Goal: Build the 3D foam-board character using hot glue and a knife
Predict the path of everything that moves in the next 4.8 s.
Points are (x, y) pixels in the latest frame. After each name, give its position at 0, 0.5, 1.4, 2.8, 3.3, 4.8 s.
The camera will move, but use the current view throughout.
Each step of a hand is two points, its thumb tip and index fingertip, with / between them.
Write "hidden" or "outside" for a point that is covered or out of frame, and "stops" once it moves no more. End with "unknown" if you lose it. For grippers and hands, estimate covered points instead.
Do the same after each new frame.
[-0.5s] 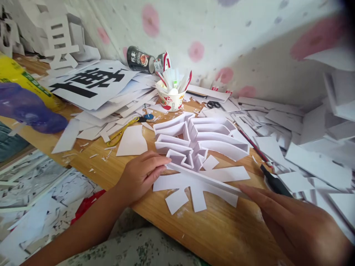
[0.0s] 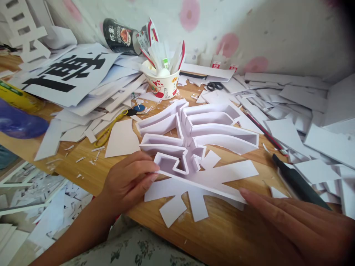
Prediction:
long white foam-board strip: (233, 194) (230, 191) (232, 183) (234, 192) (232, 191) (222, 173)
left hand: (153, 172)/(160, 171) (153, 174)/(156, 176) (154, 177)/(156, 176) (161, 167)/(153, 173) (163, 167)/(148, 175) (165, 166)/(154, 168)
right hand: (264, 240)/(248, 197) (270, 221)/(251, 192) (265, 198)/(247, 182) (256, 201)/(237, 183) (256, 201)/(235, 184) (334, 185)/(313, 175)

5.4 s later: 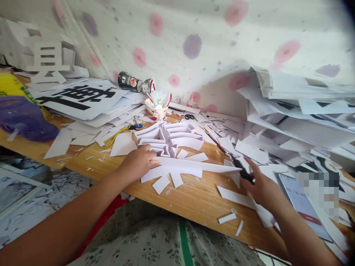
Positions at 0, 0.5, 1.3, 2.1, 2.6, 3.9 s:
long white foam-board strip: (195, 166) (195, 167) (182, 163) (206, 163) (212, 166) (206, 169)
black utility knife: (243, 171) (265, 175) (205, 170) (194, 167) (190, 172) (234, 176)
left hand: (158, 161)/(152, 162) (159, 162)/(153, 162) (159, 162)/(154, 161) (159, 162)/(153, 162) (158, 162)/(153, 163) (184, 156)/(181, 162)
right hand: (244, 176)/(246, 159) (260, 178)/(244, 158) (175, 169)/(178, 167) (165, 167)/(171, 166) (162, 170)/(167, 167) (219, 160)/(218, 145)

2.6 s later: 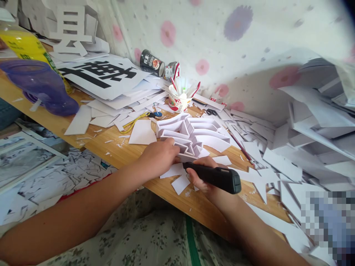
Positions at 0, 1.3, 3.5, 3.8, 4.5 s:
long white foam-board strip: (236, 172) (234, 176) (253, 172) stops
small white foam-board piece: hidden hidden (198, 156) (208, 173) (208, 178)
black utility knife: (215, 176) (301, 203) (240, 162) stops
left hand: (179, 157)/(172, 157) (235, 164)/(220, 168) (206, 156)/(186, 147) (206, 166)/(196, 167) (204, 171)/(201, 174)
right hand: (189, 169)/(193, 167) (265, 173)/(270, 155) unknown

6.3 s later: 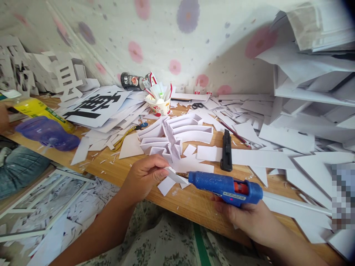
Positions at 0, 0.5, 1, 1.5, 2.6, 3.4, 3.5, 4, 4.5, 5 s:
small white foam-board piece: (176, 177) (168, 171) (162, 167) (175, 172) (170, 167) (156, 154) (142, 148) (159, 155) (177, 156) (176, 158)
blue hot glue gun: (226, 189) (225, 189) (226, 190) (238, 185) hidden (232, 184) (239, 180) (231, 193) (227, 201) (229, 201)
left hand: (170, 170)/(170, 172) (161, 167)/(161, 168) (156, 163)/(155, 164) (169, 172)/(169, 172) (165, 167)/(168, 164) (152, 157)/(151, 155) (141, 153)/(137, 153) (156, 160)/(148, 160) (175, 160)/(174, 157) (174, 162)/(173, 158)
right hand: (217, 198)/(207, 197) (217, 201)/(213, 204) (216, 202)/(213, 201) (220, 195)/(223, 202) unknown

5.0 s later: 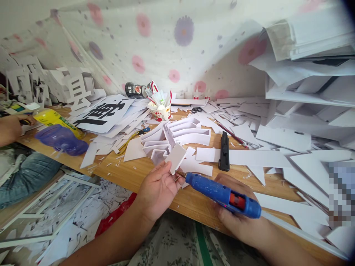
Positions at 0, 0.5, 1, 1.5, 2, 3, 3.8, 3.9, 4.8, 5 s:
small white foam-board piece: (175, 158) (175, 160) (162, 156) (162, 162) stops
blue hot glue gun: (224, 196) (232, 190) (234, 186) (240, 180) (241, 183) (239, 185) (238, 185) (239, 186) (206, 176) (194, 170)
left hand: (173, 161)/(173, 159) (174, 162)/(171, 164) (159, 160)/(157, 157) (159, 158)/(160, 161) (159, 158)/(158, 162) stops
right hand: (213, 200)/(224, 208) (220, 189)/(232, 204) (221, 188)/(227, 199) (222, 186)/(230, 196) (221, 188)/(232, 198) (221, 188)/(227, 200) (221, 189)/(227, 201) (221, 190)/(226, 200) (204, 186)/(201, 187) (193, 182)/(191, 178)

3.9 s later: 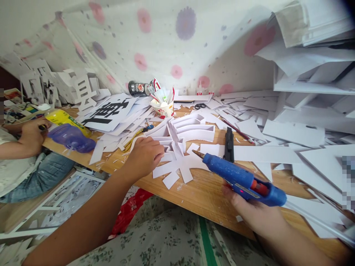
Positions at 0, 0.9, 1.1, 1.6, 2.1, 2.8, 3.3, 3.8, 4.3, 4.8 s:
blue hot glue gun: (243, 181) (209, 171) (197, 166) (195, 162) (195, 162) (203, 163) (203, 166) stops
left hand: (161, 153)/(159, 157) (161, 153)/(159, 158) (161, 153)/(159, 159) (161, 154)/(159, 160) (162, 153)/(159, 159) (158, 154)/(160, 157) (160, 155)/(161, 156) (163, 154)/(162, 155) (163, 151)/(161, 157) (149, 147)/(153, 146)
right hand: (225, 185)/(230, 195) (207, 181)/(205, 183) (197, 177)/(194, 174) (193, 172)/(191, 170) (193, 173)/(191, 168) (199, 174)/(201, 174) stops

